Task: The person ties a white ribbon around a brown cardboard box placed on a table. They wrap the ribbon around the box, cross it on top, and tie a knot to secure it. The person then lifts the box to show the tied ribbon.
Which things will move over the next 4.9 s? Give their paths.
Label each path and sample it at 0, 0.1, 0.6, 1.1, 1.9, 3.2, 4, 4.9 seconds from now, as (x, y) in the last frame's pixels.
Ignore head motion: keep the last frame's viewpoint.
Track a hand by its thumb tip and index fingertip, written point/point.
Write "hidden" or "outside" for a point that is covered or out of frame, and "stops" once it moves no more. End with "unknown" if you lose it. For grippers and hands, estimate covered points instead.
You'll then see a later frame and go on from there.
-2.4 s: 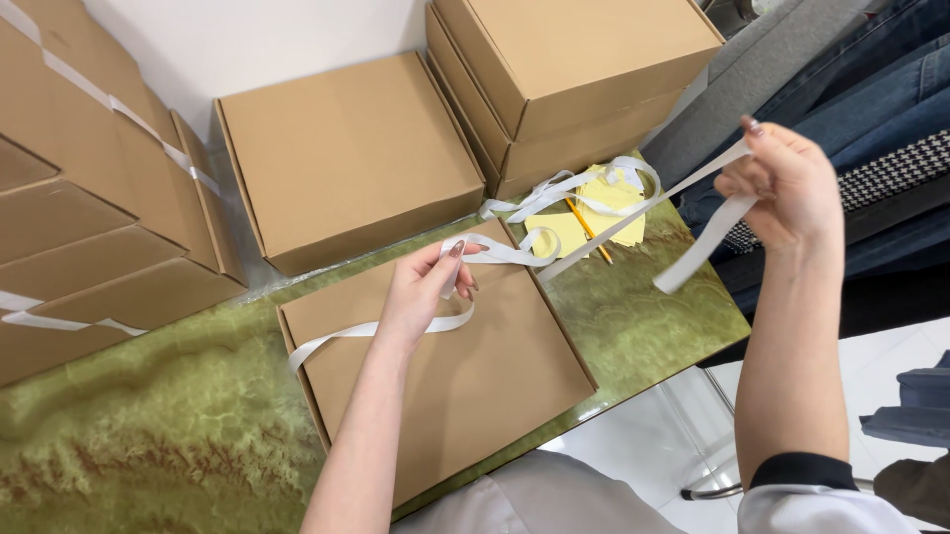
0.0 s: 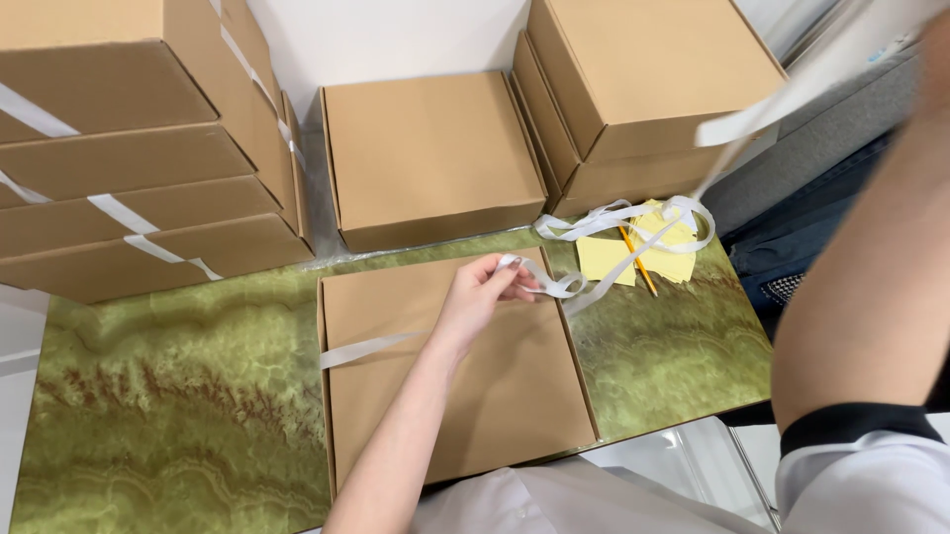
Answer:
white ribbon: (546, 282) (547, 288) (491, 272) (487, 287) (488, 285) (542, 276) (551, 330) (534, 304)
left hand: (520, 265)/(529, 274) (513, 260)/(519, 272) (509, 269)/(511, 283) (484, 275)/(489, 290) (484, 272)/(493, 286) (529, 315)/(540, 332) (525, 370)/(530, 394) (521, 316)/(535, 329)

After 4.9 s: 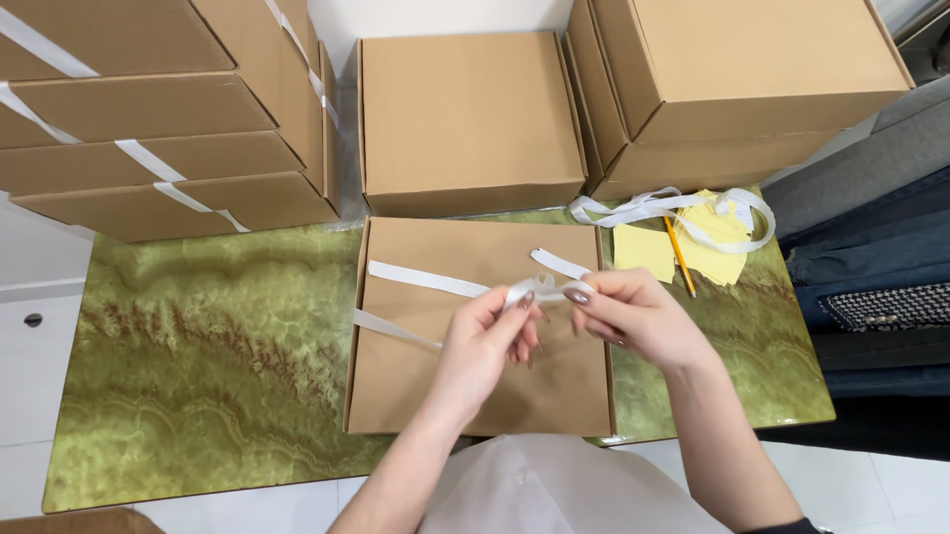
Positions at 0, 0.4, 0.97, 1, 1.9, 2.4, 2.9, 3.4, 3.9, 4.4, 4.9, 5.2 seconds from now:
white ribbon: (543, 291) (515, 256) (556, 150) (556, 149) (460, 280) (456, 263) (427, 292) (468, 281) (461, 290) (442, 298) (434, 294) (445, 302)
left hand: (527, 302)/(541, 317) (522, 248)/(537, 261) (586, 232)/(577, 229) (587, 231)/(578, 227) (408, 241)/(410, 253) (201, 244)/(188, 283) (352, 281)/(348, 262) (440, 287)/(444, 298) (412, 293)/(416, 305) (403, 295)/(403, 320) (409, 308)/(411, 328) (419, 322)/(421, 339)
right hand: (576, 296)/(575, 331) (531, 269)/(519, 282) (481, 261)/(473, 237) (482, 257)/(476, 238) (483, 219)/(476, 258) (507, 217)/(488, 254) (459, 235)/(446, 269) (495, 228)/(473, 259) (592, 168)/(565, 196) (687, 98)/(690, 132) (632, 12)/(629, 20) (582, 1)/(572, 4)

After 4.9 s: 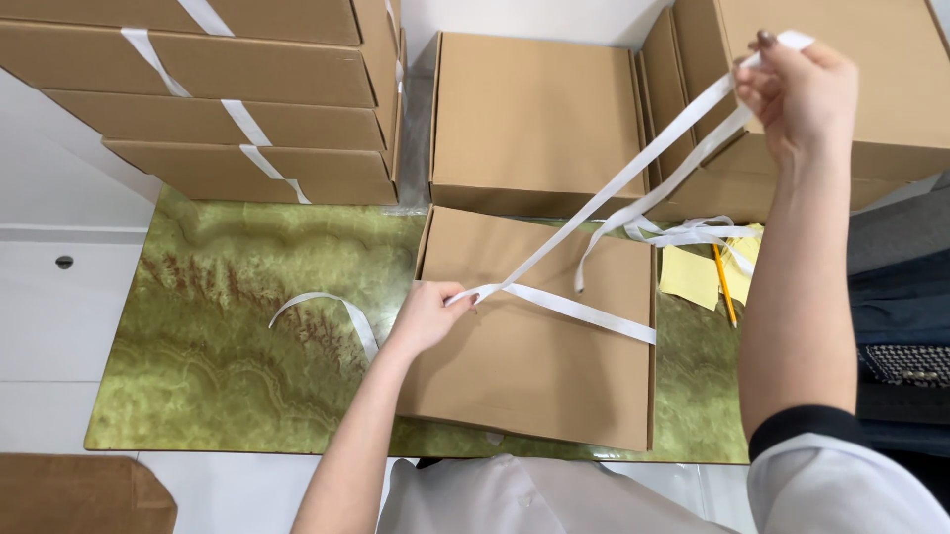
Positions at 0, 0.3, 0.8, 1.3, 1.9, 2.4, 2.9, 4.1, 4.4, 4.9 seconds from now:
white ribbon: (505, 286) (506, 296) (530, 307) (535, 312) (522, 309) (517, 316) (516, 320) (528, 330) stops
left hand: (472, 297)/(470, 317) (477, 312)/(476, 329) (489, 325)/(487, 337) (491, 337)/(488, 354) (489, 361)/(490, 378) (501, 365)/(494, 386) (503, 376)/(493, 394) (506, 530)/(507, 524) outside/(493, 529) (495, 358)/(491, 335)
right hand: (754, 40)/(750, 47) (687, 23)/(678, 24) (574, 245)/(579, 248) (539, 293)/(547, 287) (542, 256)/(546, 260) (544, 258)/(560, 253) (501, 352)/(501, 359) (522, 339)/(523, 347) (520, 343)/(521, 352) (521, 351)/(518, 359)

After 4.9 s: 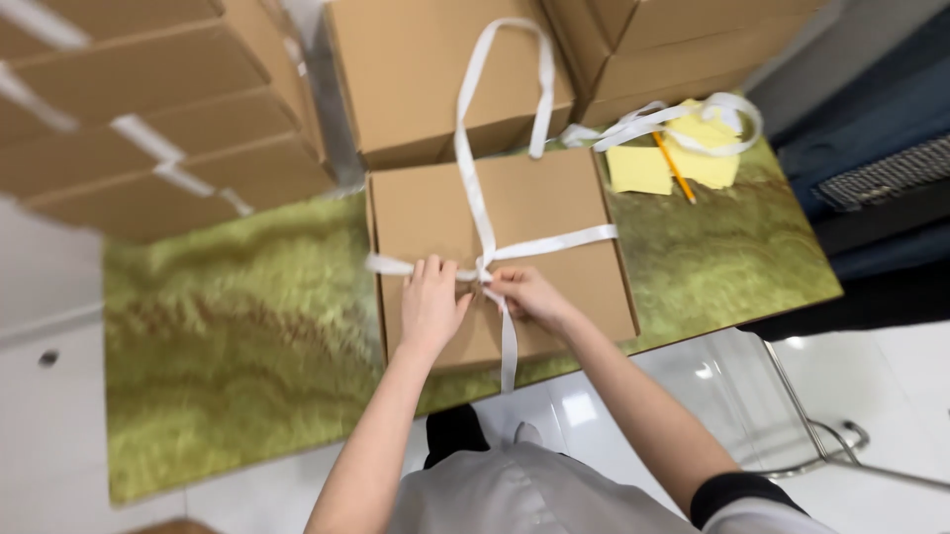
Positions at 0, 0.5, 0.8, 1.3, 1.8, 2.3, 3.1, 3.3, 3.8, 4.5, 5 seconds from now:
white ribbon: (485, 267) (502, 243) (510, 242) (523, 250) (533, 255) (540, 245) (550, 232) (553, 229) (553, 229) (542, 203) (520, 194)
left hand: (465, 297)/(454, 276) (479, 256)/(476, 256) (481, 253)/(483, 254) (491, 252)/(504, 247) (534, 224)/(534, 253) (559, 250)/(553, 261) (550, 226)/(567, 226) (559, 222)/(569, 226) (564, 235)/(577, 222) (516, 205)/(516, 183) (483, 266)/(479, 219)
right hand: (488, 284)/(488, 292) (498, 270)/(496, 278) (499, 276)/(495, 284) (494, 292)/(494, 299) (490, 292)/(487, 299) (489, 283)/(488, 290) (493, 258)/(492, 267) (493, 256)/(492, 264) (499, 251)/(498, 259) (531, 201)/(529, 217) (519, 177)/(517, 193)

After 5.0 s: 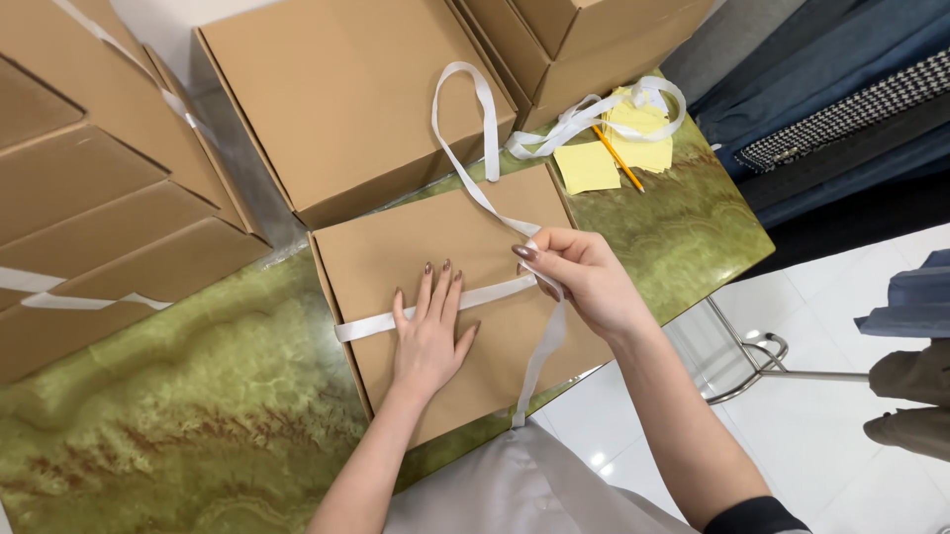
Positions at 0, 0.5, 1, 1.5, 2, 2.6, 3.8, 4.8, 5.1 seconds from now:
white ribbon: (527, 271) (522, 269) (511, 274) (508, 287) (533, 285) (537, 285) (502, 285) stops
left hand: (476, 324)/(460, 277) (478, 324)/(465, 277) (481, 324)/(468, 279) (455, 278)/(464, 247) (530, 235)/(530, 230) (510, 241)/(505, 226) (415, 165)/(426, 168) (443, 178)/(440, 167) (452, 227)/(441, 233)
right hand: (521, 253)/(522, 270) (506, 246)/(512, 264) (494, 251)/(496, 266) (465, 313)/(466, 324) (491, 348)/(491, 362) (504, 362)/(501, 373) (535, 411)/(548, 429) (534, 408)/(534, 419) (540, 421)/(540, 410)

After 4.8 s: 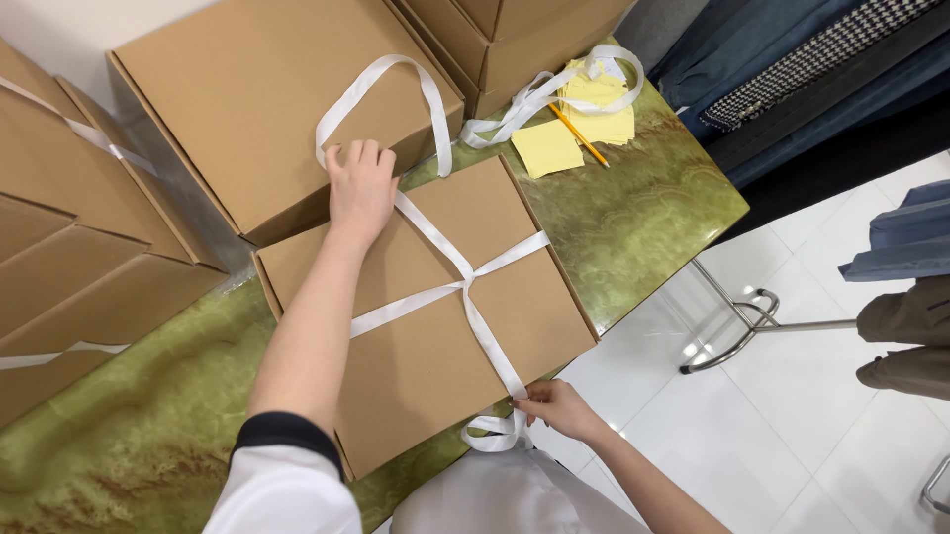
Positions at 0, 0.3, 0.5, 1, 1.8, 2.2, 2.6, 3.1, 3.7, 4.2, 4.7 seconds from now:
brown cardboard box: (425, 307) (425, 307) (425, 307) (425, 307) (439, 328) (442, 333) (445, 342) (444, 337) (441, 331) (441, 325) (466, 305)
white ribbon: (468, 279) (467, 276) (464, 277) (475, 282) (466, 316) (473, 329) (482, 350) (477, 353) (474, 341) (476, 350) (504, 302)
left hand: (392, 177)/(386, 167) (403, 228)/(393, 236) (449, 294)/(431, 310) (468, 310)/(467, 316) (457, 345)/(459, 360) (460, 388)/(456, 399) (450, 420)/(451, 426) (452, 431)/(451, 444) (450, 452)/(365, 496) (322, 460)/(306, 452) (368, 452)/(370, 438)
right hand: (515, 401)/(517, 412) (521, 414)/(522, 402) (546, 395)/(539, 380) (459, 259)/(471, 250) (418, 249)/(421, 246) (407, 222)/(409, 200) (402, 232)/(377, 205) (395, 231)/(385, 206) (403, 235)/(399, 209) (565, 294)/(569, 246) (570, 252)/(562, 221)

